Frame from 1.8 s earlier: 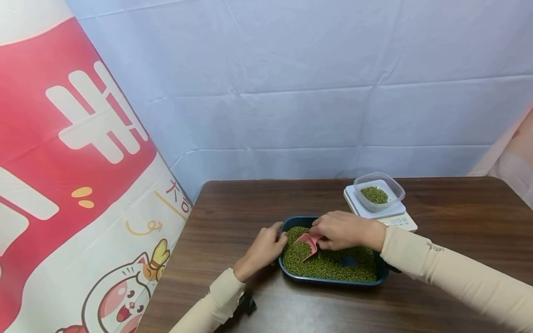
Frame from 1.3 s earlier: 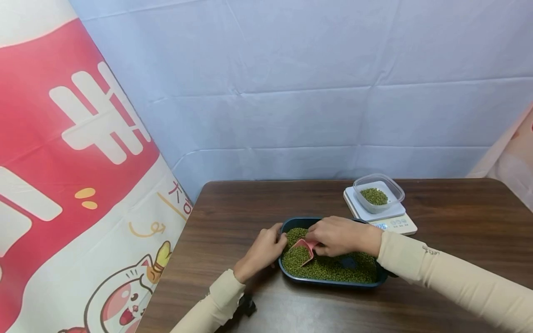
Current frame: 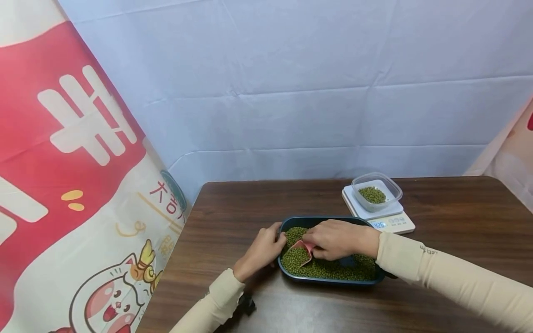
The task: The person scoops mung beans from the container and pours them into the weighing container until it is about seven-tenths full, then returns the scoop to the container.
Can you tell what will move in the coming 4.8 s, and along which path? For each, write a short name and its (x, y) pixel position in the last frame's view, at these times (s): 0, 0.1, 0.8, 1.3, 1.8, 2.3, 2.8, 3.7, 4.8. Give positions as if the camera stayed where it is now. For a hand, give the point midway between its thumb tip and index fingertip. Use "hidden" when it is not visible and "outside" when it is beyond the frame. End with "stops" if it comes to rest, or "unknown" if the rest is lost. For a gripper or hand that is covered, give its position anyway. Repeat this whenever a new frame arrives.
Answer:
pink plastic scoop: (302, 253) (302, 252) (302, 253) (303, 252) (305, 252) (305, 251) (304, 248) (309, 239) (320, 228)
right hand: (319, 251) (319, 251) (319, 253) (321, 251) (321, 250) (323, 248) (324, 246) (331, 239) (343, 229)

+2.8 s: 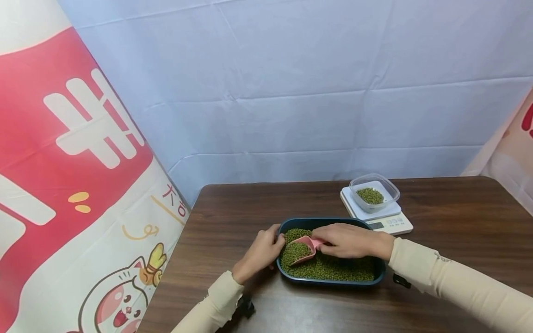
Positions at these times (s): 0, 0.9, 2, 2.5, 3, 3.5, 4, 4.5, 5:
pink plastic scoop: (303, 250) (307, 241) (319, 229) (325, 225) (333, 217) (340, 208) (348, 202) (354, 194) (359, 191)
right hand: (323, 247) (330, 241) (342, 230) (348, 227) (359, 220) (364, 211) (370, 205) (376, 199) (382, 195)

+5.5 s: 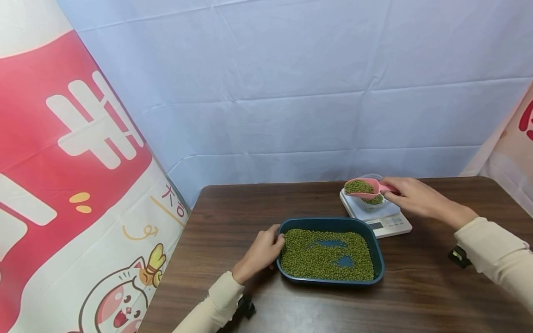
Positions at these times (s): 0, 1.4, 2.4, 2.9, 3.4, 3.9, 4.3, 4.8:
pink plastic scoop: (363, 189) (379, 184) (389, 185) stops
right hand: (385, 191) (402, 189) (410, 188) (413, 187) (414, 188) (414, 189) stops

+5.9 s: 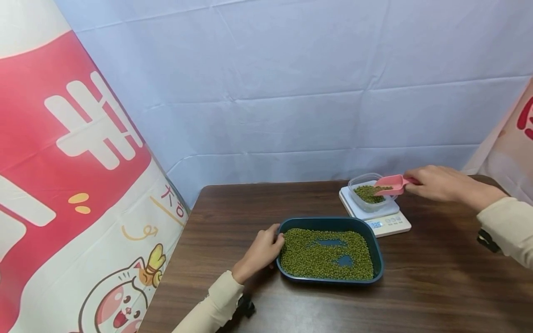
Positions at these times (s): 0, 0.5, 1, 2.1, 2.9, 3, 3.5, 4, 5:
pink plastic scoop: (391, 186) (391, 186) (389, 186) (372, 194) (362, 217) (362, 218) (362, 229) (362, 236) (359, 249)
right hand: (410, 186) (411, 187) (410, 188) (394, 196) (381, 214) (381, 217) (380, 227) (379, 232) (377, 245)

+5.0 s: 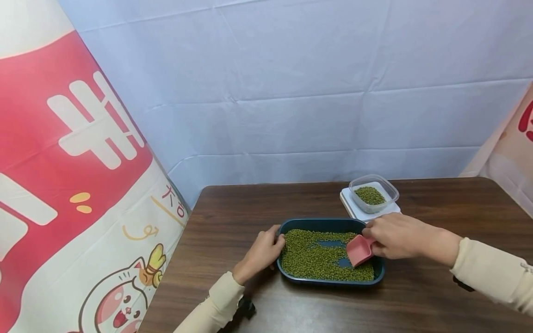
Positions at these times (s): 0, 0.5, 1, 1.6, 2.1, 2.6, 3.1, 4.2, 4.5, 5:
pink plastic scoop: (360, 250) (354, 254) (349, 256) (343, 256) (338, 256) (332, 256) (326, 256) (313, 254) (310, 255) (304, 255)
right hand: (377, 247) (371, 250) (367, 254) (361, 254) (357, 255) (350, 255) (344, 255) (332, 253) (329, 253) (321, 254)

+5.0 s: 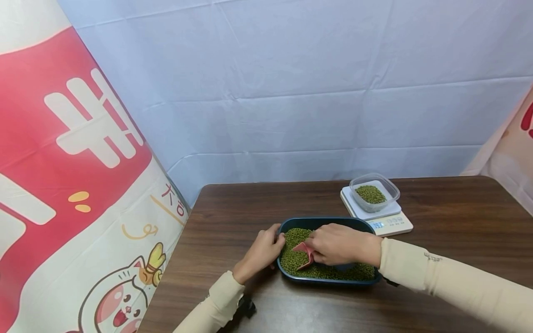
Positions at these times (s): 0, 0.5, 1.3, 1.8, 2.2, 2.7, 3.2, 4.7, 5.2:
pink plastic scoop: (305, 254) (301, 256) (299, 258) (299, 258) (301, 258) (304, 257) (304, 253) (312, 236) (320, 226)
right hand: (321, 254) (319, 255) (319, 256) (320, 255) (320, 255) (324, 253) (324, 250) (337, 234) (344, 226)

